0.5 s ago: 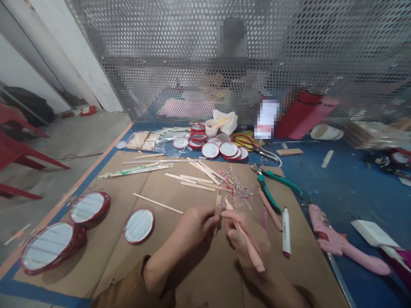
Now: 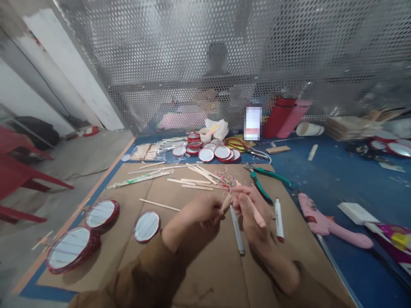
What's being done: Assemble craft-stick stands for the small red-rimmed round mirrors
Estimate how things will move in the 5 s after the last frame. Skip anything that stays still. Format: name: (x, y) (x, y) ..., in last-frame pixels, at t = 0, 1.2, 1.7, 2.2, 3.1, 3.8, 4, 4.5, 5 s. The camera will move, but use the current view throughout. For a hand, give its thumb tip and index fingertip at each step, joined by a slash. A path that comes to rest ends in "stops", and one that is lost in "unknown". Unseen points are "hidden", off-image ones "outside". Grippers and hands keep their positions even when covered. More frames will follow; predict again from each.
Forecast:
peach-pink marker: (251, 205) (241, 212) (134, 259) (177, 239) (250, 204) (234, 217) stops
small red-rimmed round mirror: (147, 226) (147, 226) (143, 226) (144, 208) stops
thin wooden dowel: (160, 204) (160, 204) (160, 204) (162, 199) (166, 188) stops
left hand: (225, 216)/(221, 220) (236, 209)/(227, 214) (235, 208)/(229, 217) (229, 197)/(226, 201) (224, 215)/(221, 218) stops
right hand: (238, 192)/(232, 191) (227, 200)/(224, 196) (120, 262)/(126, 256) unknown

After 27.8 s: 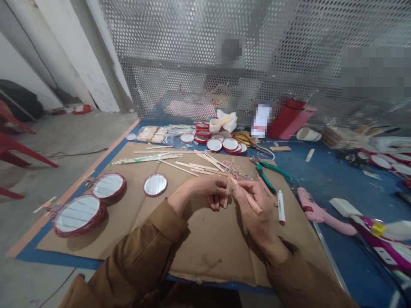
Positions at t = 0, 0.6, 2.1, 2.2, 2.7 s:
peach-pink marker: (247, 195) (253, 194) (260, 181) stops
right hand: (235, 184)/(235, 187) (243, 183)/(242, 182) (244, 169)/(243, 173) (246, 169)/(242, 174) (247, 166)/(245, 171)

